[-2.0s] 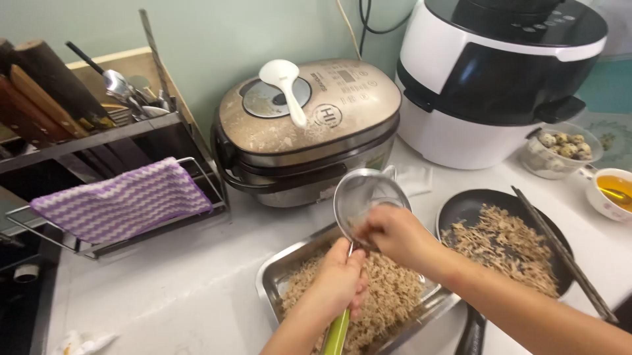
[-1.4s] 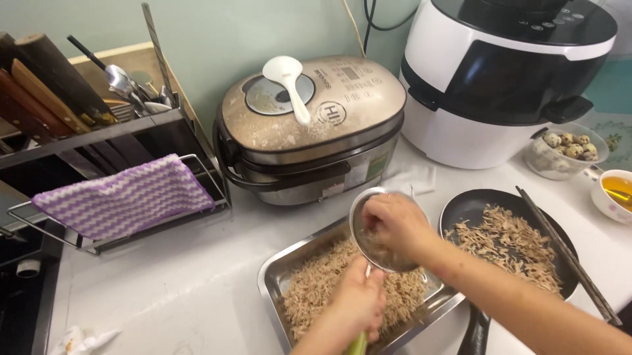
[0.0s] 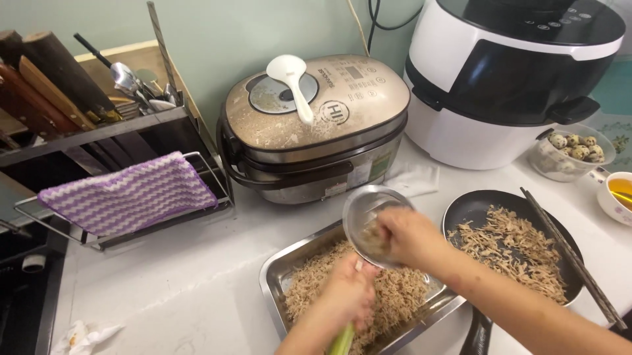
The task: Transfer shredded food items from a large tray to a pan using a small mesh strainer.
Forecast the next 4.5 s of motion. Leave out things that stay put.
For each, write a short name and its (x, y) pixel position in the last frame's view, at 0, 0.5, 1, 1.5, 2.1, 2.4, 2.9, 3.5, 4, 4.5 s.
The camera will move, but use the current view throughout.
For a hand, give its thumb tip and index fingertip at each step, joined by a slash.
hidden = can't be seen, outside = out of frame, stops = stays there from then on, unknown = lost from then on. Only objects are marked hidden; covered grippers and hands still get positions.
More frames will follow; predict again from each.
small mesh strainer with green handle: (375, 237) (374, 233) (375, 234) (376, 234) (377, 233) (380, 234) (383, 240) (380, 243) (376, 245) (387, 248)
left hand: (373, 267)/(380, 272) (367, 263)/(371, 267) (370, 264)/(377, 262) (371, 268)/(378, 264) (372, 267)/(378, 270) (375, 271)/(381, 271) (380, 278)/(382, 272) (377, 280)/(381, 268) (372, 280)/(378, 268) (384, 283)/(389, 280)
right hand: (382, 235)/(383, 232) (377, 252)/(367, 240) (382, 248)/(373, 247) (375, 247)/(378, 248) (387, 215)/(374, 210) (375, 247)/(366, 239) (379, 244)/(378, 245) (389, 236)/(391, 235) (388, 223)/(379, 220) (385, 230)/(382, 225)

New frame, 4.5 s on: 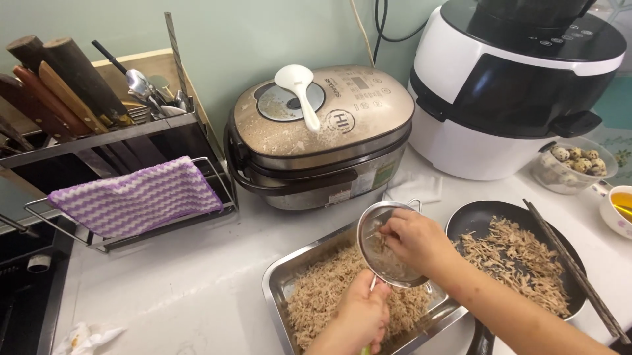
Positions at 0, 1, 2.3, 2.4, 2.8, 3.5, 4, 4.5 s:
clump of shredded meat: (381, 244) (385, 256) (365, 249) (382, 253) (379, 251) (370, 250) (379, 257) (377, 255)
right hand: (387, 236)/(385, 231) (388, 243)/(386, 242) (374, 254)/(371, 255) (386, 243)/(383, 246) (386, 241)/(381, 239) (377, 248)/(369, 244) (386, 239)/(381, 237) (381, 240)/(381, 244)

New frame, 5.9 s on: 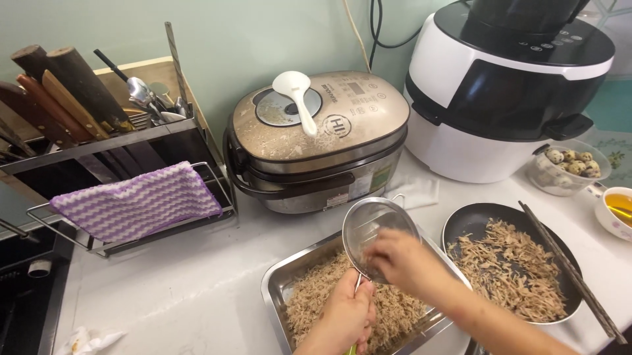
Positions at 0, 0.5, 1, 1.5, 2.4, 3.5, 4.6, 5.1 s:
clump of shredded meat: (369, 256) (370, 251) (376, 252) (378, 248) (382, 244) (379, 246) (384, 249) (389, 241)
left hand: (371, 285)/(376, 289) (370, 284)/(375, 282) (369, 281)/(376, 280) (373, 289)/(376, 275) (376, 290)/(382, 282) (377, 288)/(381, 284) (370, 290)/(373, 288) (376, 290)/(384, 286)
right hand: (373, 265)/(368, 254) (381, 259)/(385, 256) (385, 253)/(388, 254) (389, 249)/(391, 249) (390, 222)/(376, 211) (388, 244)/(389, 243) (395, 227)/(379, 219) (398, 237)/(382, 231)

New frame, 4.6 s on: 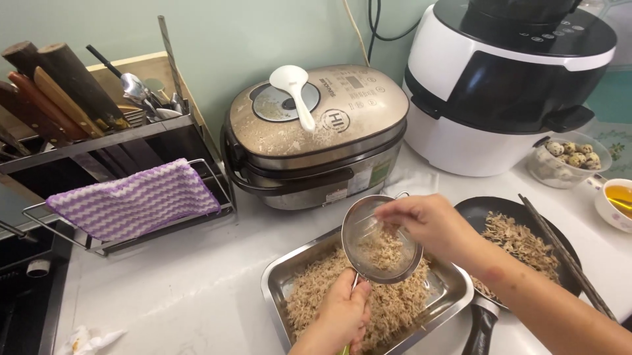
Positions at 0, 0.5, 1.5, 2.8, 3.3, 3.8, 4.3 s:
small mesh strainer with green handle: (375, 250) (381, 250) (378, 250) (384, 246) (385, 249) (393, 255) (377, 241)
clump of shredded meat: (383, 247) (388, 238) (375, 250) (386, 249) (376, 257) (381, 259) (376, 249)
left hand: (369, 287)/(372, 285) (375, 287)/(383, 283) (375, 284)/(379, 286) (379, 283)/(386, 283) (382, 285)/(388, 287) (393, 292)/(397, 287) (372, 281)/(380, 276)
right hand: (393, 224)/(377, 216) (397, 234)/(381, 228) (383, 261)/(388, 258) (388, 229)/(380, 220) (379, 248)/(370, 242) (381, 250)/(379, 245) (381, 251)/(377, 243)

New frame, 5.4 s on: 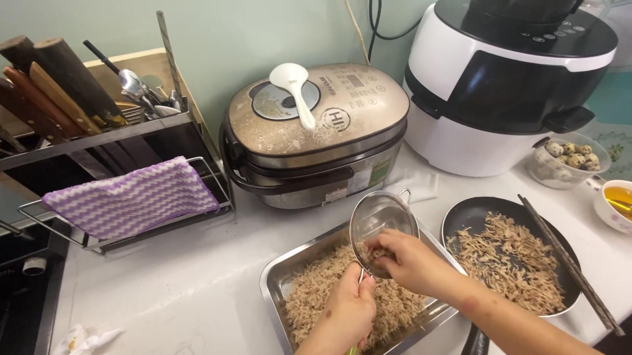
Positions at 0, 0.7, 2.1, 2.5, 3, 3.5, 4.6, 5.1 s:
small mesh strainer with green handle: (378, 245) (405, 240) (369, 233) (338, 218) (329, 223) (335, 224) (343, 221) (337, 221)
left hand: (375, 280)/(374, 287) (366, 279)/(360, 275) (353, 273)/(343, 279) (327, 260)/(319, 266) (319, 264)/(311, 270) (326, 265)/(317, 270) (334, 261)/(328, 267) (327, 262)/(322, 266)
right hand: (377, 260)/(367, 245) (412, 247)/(404, 241) (402, 313)/(412, 308) (396, 257)/(383, 253) (367, 301)/(353, 289) (398, 281)/(382, 254) (361, 274)/(353, 254) (378, 259)/(368, 257)

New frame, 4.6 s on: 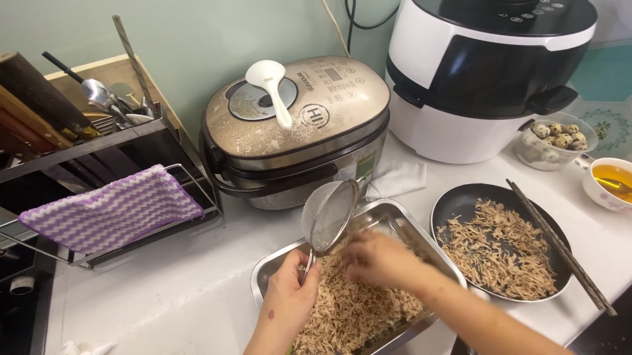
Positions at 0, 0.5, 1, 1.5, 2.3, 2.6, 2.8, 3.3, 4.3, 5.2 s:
small mesh strainer with green handle: (327, 223) (321, 223) (331, 226) (346, 227) (406, 257) (371, 235) (360, 232) (355, 246) stops
clump of shredded meat: hidden hidden hidden (481, 260) (403, 250) (382, 241) (367, 242) (359, 251) (356, 261) (360, 245)
left hand: (319, 265)/(314, 271) (313, 266)/(308, 271) (325, 266)/(325, 271) (342, 264)/(345, 272) (397, 286)/(404, 294) (364, 264)/(373, 276) (351, 263)/(360, 271) (351, 279)/(356, 289) (352, 287)/(359, 298) (354, 284)/(358, 294)
right hand: (350, 276)/(340, 255) (365, 261)/(355, 258) (389, 254)/(378, 235) (486, 272)/(477, 249) (408, 246)/(392, 223) (382, 245)/(368, 232) (378, 248)/(364, 237) (374, 256)/(360, 248) (362, 275)/(345, 265) (371, 254)/(360, 245)

